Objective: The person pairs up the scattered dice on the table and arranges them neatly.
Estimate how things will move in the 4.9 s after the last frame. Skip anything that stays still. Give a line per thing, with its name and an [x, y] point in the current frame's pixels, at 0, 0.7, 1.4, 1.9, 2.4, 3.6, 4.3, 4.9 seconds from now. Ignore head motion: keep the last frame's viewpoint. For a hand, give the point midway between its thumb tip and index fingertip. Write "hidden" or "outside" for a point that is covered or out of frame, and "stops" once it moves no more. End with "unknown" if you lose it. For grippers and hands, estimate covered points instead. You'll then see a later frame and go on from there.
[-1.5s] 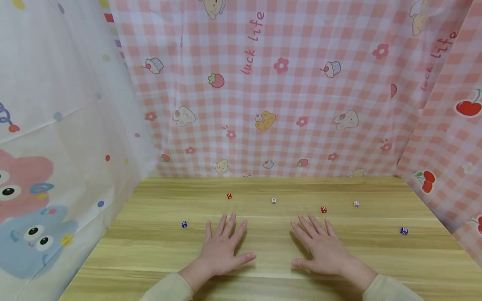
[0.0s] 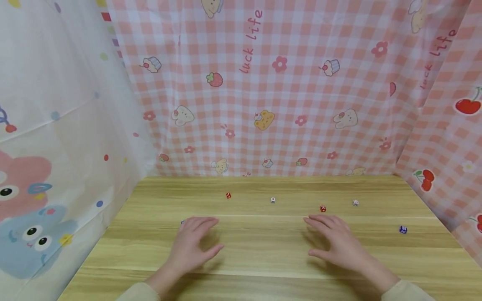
left hand: [221, 229] [208, 227] [196, 220] [191, 217] [189, 217] [186, 219] stops
right hand: [302, 232] [315, 229] [330, 225] [342, 222] [354, 221] [371, 216] [381, 215] [387, 216]

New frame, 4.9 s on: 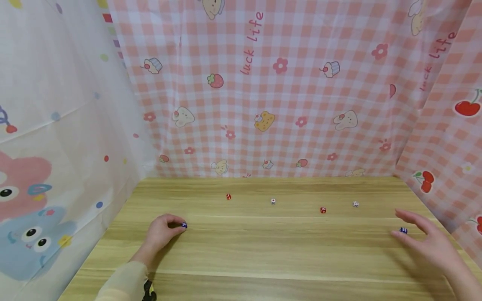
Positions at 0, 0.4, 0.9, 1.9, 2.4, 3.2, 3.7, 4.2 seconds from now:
blue die: [185, 225] [188, 226] [192, 226] [208, 228] [218, 230] [232, 234] [241, 238] [251, 242]
left hand: [186, 222] [190, 223] [193, 223] [209, 225] [219, 227] [232, 231] [241, 235] [250, 239]
right hand: [387, 217] [390, 218] [397, 219] [404, 222] [404, 224] [404, 226] [400, 227] [400, 228]

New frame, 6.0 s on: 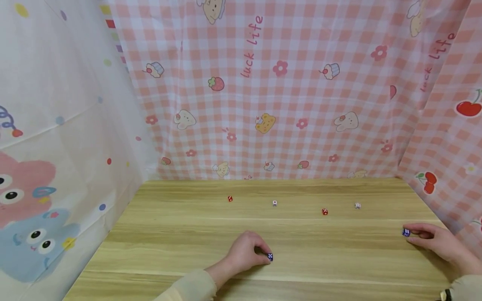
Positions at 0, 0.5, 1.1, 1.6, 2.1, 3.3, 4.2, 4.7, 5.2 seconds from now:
blue die: hidden [406, 232] [406, 233] [401, 235] [387, 239] [344, 248] [318, 258] [306, 262] [296, 265]
left hand: [269, 253] [271, 256] [274, 261] stops

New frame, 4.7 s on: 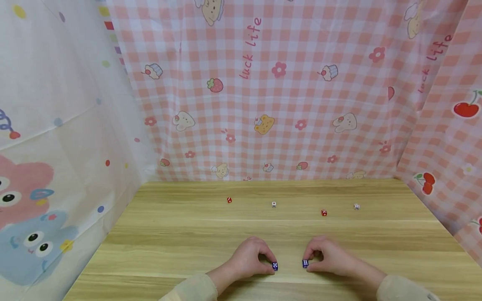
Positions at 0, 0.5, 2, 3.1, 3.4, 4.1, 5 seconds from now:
blue die: [305, 263] [296, 266] [281, 266] stops
left hand: [273, 263] [274, 262] [274, 262] [253, 229] [242, 215] [230, 201] [229, 195]
right hand: [302, 260] [292, 263] [278, 263] stops

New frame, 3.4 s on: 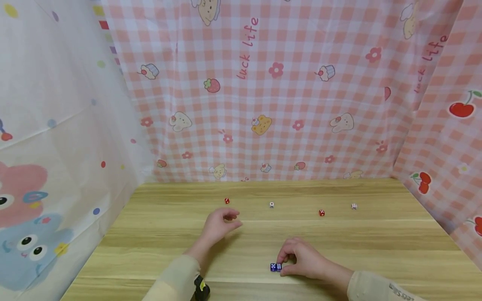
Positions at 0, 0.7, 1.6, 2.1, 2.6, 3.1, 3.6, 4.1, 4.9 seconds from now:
red die: [227, 201] [227, 201] [227, 201] [227, 200] [227, 200] [227, 200] [230, 204] [234, 207] [241, 214]
left hand: [239, 216] [227, 202] [227, 196] [228, 197] [228, 198] [228, 199] [229, 202] [234, 206] [240, 212]

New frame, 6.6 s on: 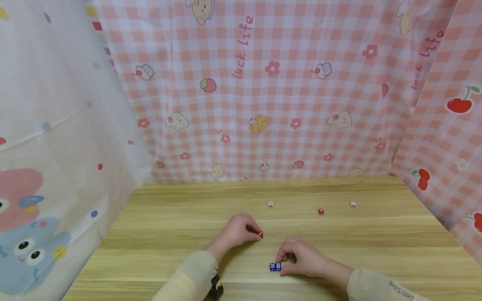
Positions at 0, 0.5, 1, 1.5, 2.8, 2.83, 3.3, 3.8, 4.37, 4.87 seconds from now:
red die: [261, 234] [265, 239] [269, 242] stops
left hand: [259, 232] [264, 235] [267, 239] stops
right hand: [275, 264] [276, 263] [280, 262] [288, 257] [316, 212] stops

